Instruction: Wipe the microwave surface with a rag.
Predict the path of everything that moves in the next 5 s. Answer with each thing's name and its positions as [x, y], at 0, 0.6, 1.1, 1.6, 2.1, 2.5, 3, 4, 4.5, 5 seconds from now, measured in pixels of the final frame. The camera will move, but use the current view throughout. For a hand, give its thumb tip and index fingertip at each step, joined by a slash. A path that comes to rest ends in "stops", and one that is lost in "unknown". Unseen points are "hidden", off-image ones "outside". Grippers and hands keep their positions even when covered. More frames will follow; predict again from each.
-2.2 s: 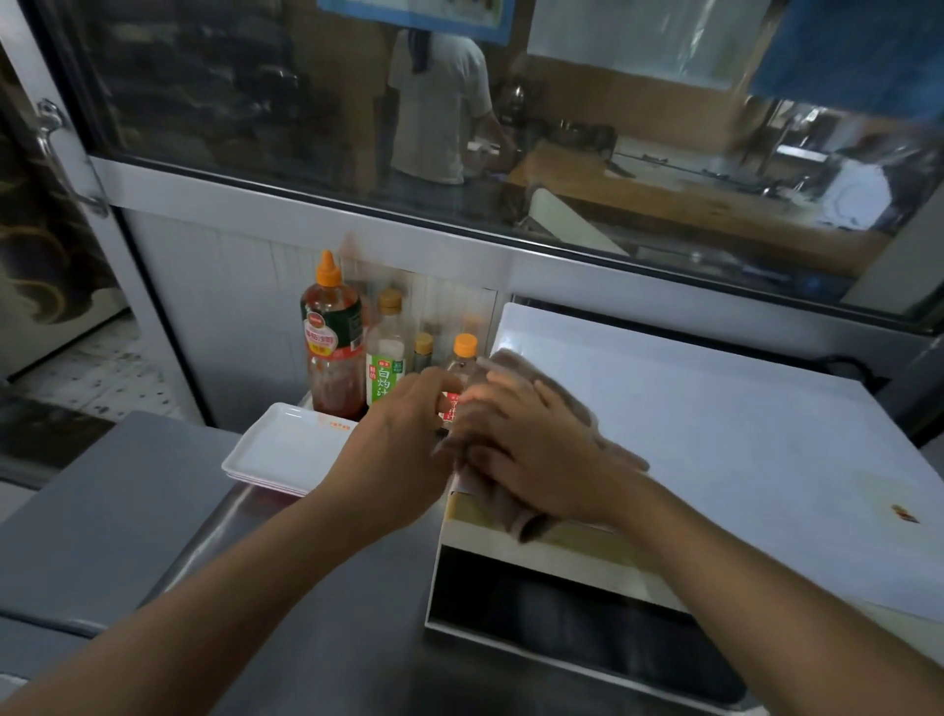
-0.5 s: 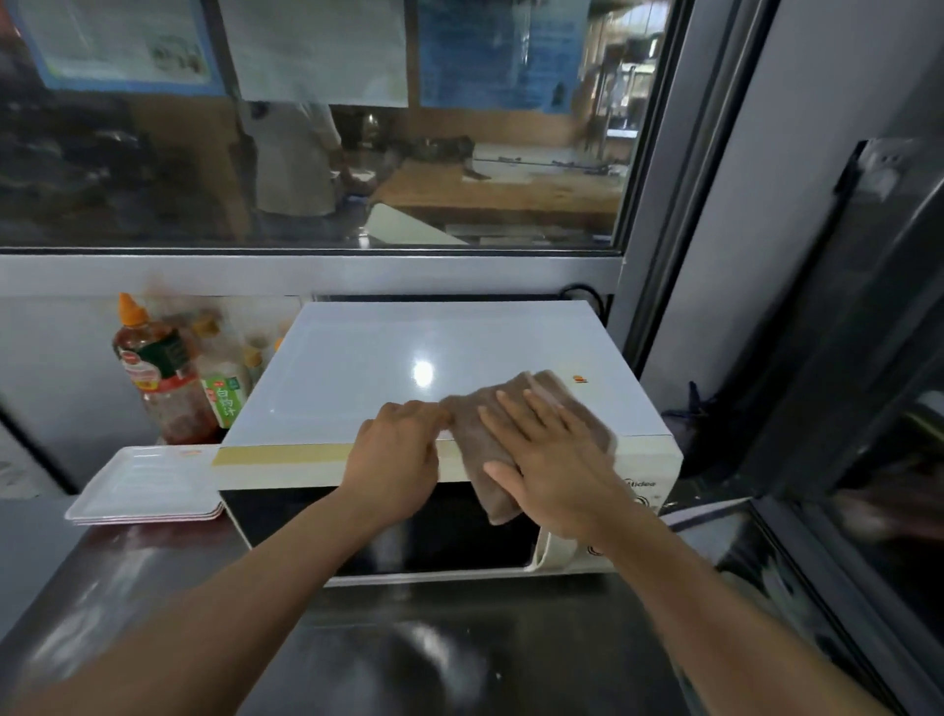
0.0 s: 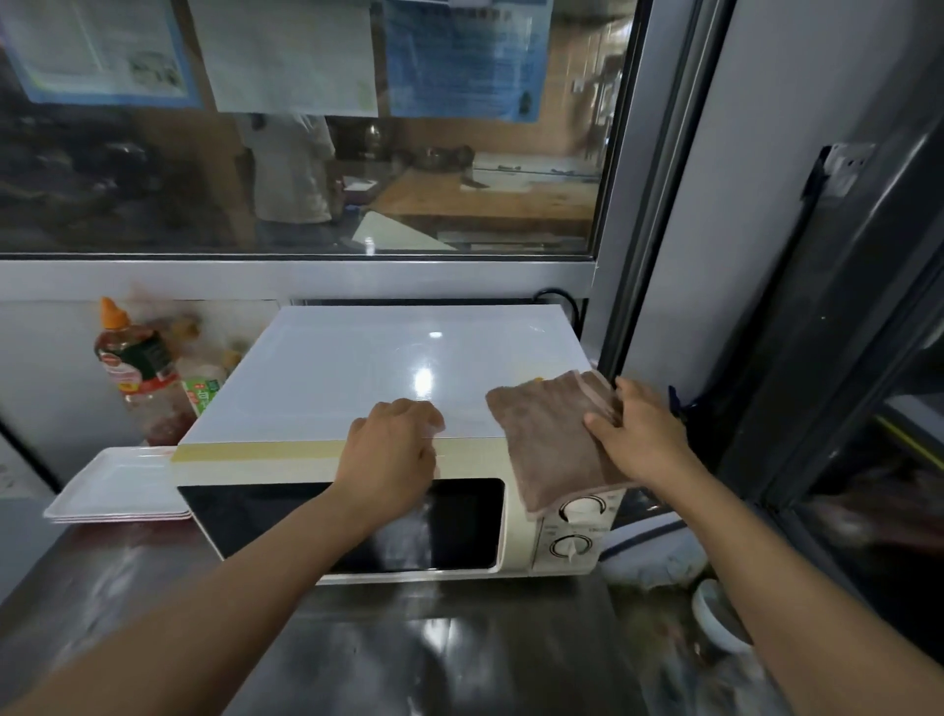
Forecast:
brown cleaning rag: [558, 440] [582, 404] [525, 377] [556, 357] [538, 362] [553, 317] [563, 337] [491, 314] [436, 314] [459, 313]
left hand: [418, 437]/[440, 414] [509, 421]/[500, 395] [471, 392]/[488, 346] [507, 337]/[491, 337] [487, 339]/[490, 319] [460, 327]/[462, 317] [461, 325]/[463, 318] [441, 331]/[443, 316] [348, 339]/[353, 324] [304, 354]/[316, 336]
right hand: [583, 409]/[607, 383] [596, 366]/[591, 345] [555, 361]/[545, 302] [583, 324]/[602, 317] [525, 318]/[547, 316] [531, 322]/[539, 309] [555, 332]/[553, 335] [482, 318]/[476, 294] [423, 313]/[416, 295] [445, 311]/[449, 296]

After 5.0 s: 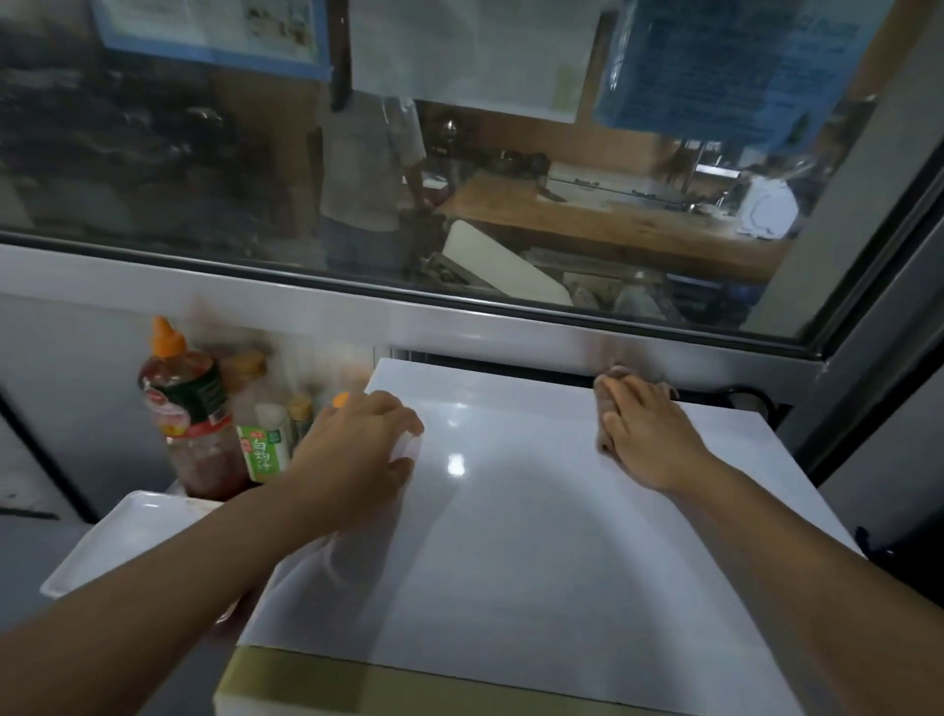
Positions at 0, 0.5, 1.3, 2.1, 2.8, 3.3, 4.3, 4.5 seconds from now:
brown cleaning rag: [619, 407] [422, 386] [372, 377] [359, 439] [471, 538] [577, 521] [765, 459] [832, 566]
left hand: [413, 452]/[427, 421] [370, 461]/[391, 426] [347, 486]/[338, 425] [316, 533]/[312, 474] [376, 539]/[401, 495] [461, 549]/[472, 521] [630, 605]/[635, 568] [633, 605]/[635, 567]
right hand: [604, 406]/[601, 376] [411, 388]/[404, 349] [364, 376]/[358, 389] [364, 453]/[326, 425] [497, 571]/[454, 517] [598, 544]/[546, 489] [776, 474]/[736, 435] [853, 595]/[797, 517]

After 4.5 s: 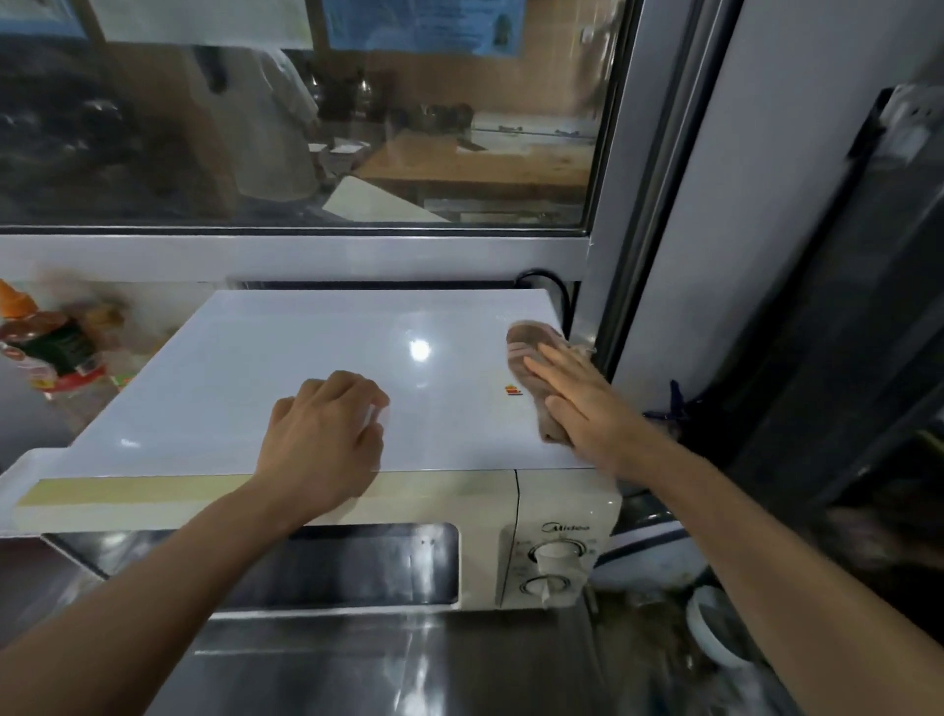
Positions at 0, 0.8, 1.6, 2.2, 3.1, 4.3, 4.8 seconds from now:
brown cleaning rag: [540, 376] [359, 428] [326, 393] [265, 393] [140, 360] [65, 469] [364, 463]
left hand: [369, 419]/[383, 397] [249, 439]/[273, 416] [117, 457]/[153, 424] [75, 464]/[92, 430] [26, 463]/[22, 411] outside [110, 486]/[139, 452]
right hand: [544, 390]/[524, 348] [348, 446]/[343, 383] [310, 429]/[320, 378] [254, 410]/[253, 367] [136, 362]/[134, 382] [35, 523]/[73, 454] [331, 498]/[374, 440]

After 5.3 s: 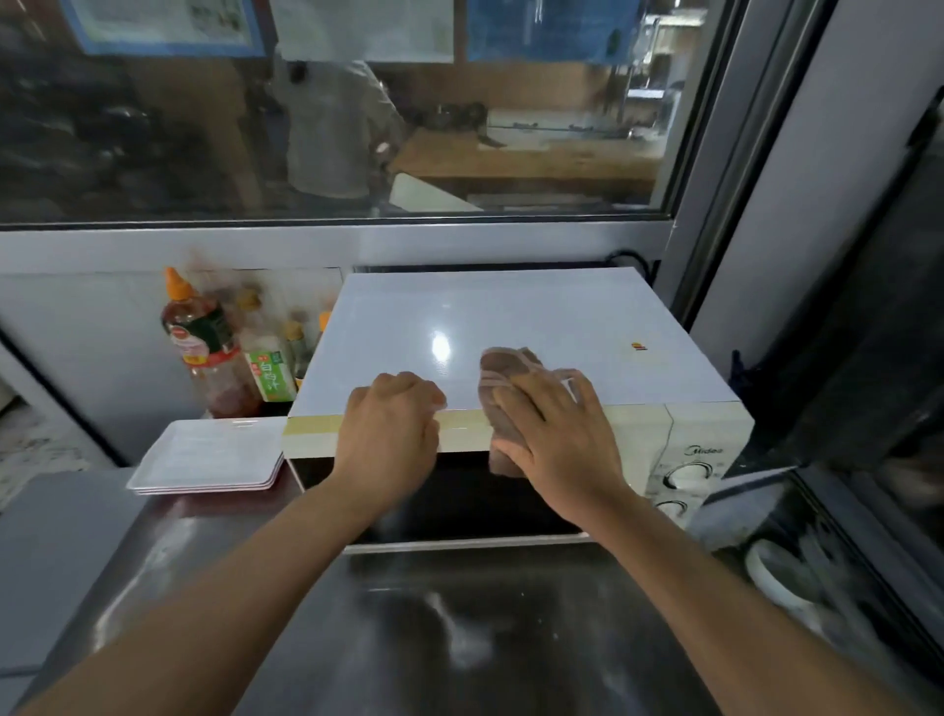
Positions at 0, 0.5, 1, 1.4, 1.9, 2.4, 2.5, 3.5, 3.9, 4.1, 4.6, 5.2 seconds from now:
brown cleaning rag: [509, 402] [695, 395] [719, 398] [739, 407] [729, 432] [652, 450] [654, 440] [639, 497] [590, 544] [622, 520] [698, 446] [718, 473]
left hand: [422, 414]/[440, 396] [506, 414]/[514, 405] [583, 417]/[580, 408] [587, 419]/[581, 414] [577, 423]/[581, 406] [571, 422]/[586, 398] [572, 421]/[587, 397] [578, 418]/[598, 393] stops
right hand: [503, 436]/[503, 394] [681, 422]/[688, 387] [698, 434]/[707, 384] [725, 411]/[740, 363] [738, 425]/[771, 392] [578, 465]/[629, 428] [600, 452]/[634, 408] [606, 488]/[650, 476] [584, 536]/[625, 526] [611, 513]/[650, 496] [682, 452]/[708, 446] [728, 463]/[744, 458]

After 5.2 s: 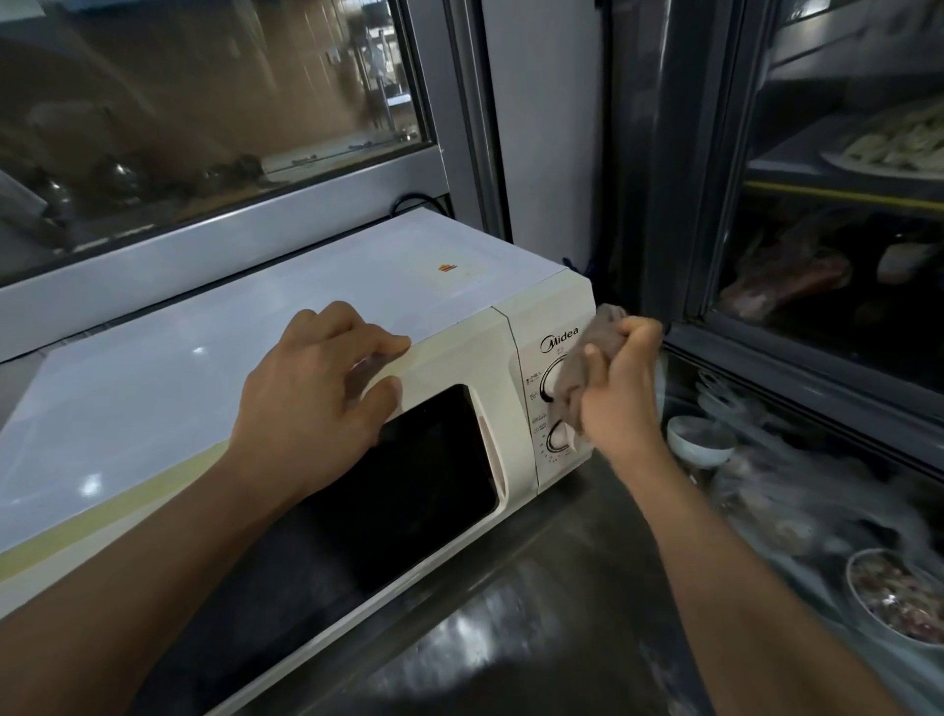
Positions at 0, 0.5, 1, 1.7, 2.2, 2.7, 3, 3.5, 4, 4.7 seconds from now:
brown cleaning rag: [588, 362] [589, 351] [591, 384] [586, 413] [585, 406] [563, 351] [550, 388] [559, 449] [557, 449] [600, 431]
left hand: [392, 371]/[408, 334] [406, 369]/[411, 337] [436, 361]/[449, 330] [434, 358]/[444, 327] stops
right hand: [592, 346]/[603, 331] [580, 321]/[603, 312] [593, 344]/[594, 347] [607, 393]/[612, 379] [602, 394]/[605, 373] [555, 352]/[565, 326] [542, 409]/[533, 384] [550, 471]/[545, 440] [544, 459]/[540, 433] [601, 409]/[612, 401]

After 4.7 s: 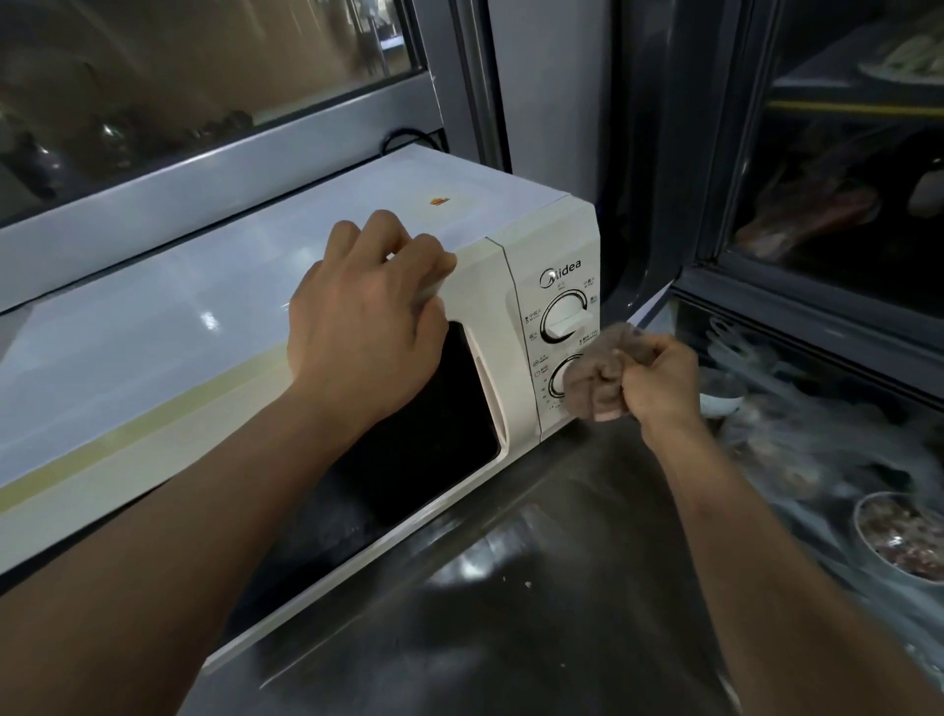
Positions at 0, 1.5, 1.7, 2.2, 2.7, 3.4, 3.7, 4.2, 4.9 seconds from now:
brown cleaning rag: [605, 373] [543, 430] [546, 388] [553, 452] [529, 458] [606, 303] [596, 224] [601, 369] [594, 410]
right hand: [607, 352]/[618, 341] [554, 395]/[550, 369] [551, 372]/[548, 348] [579, 438]/[568, 424] [524, 452]/[520, 452] [599, 291]/[611, 268] [588, 208]/[590, 166] [596, 366]/[591, 342] [602, 385]/[612, 375]

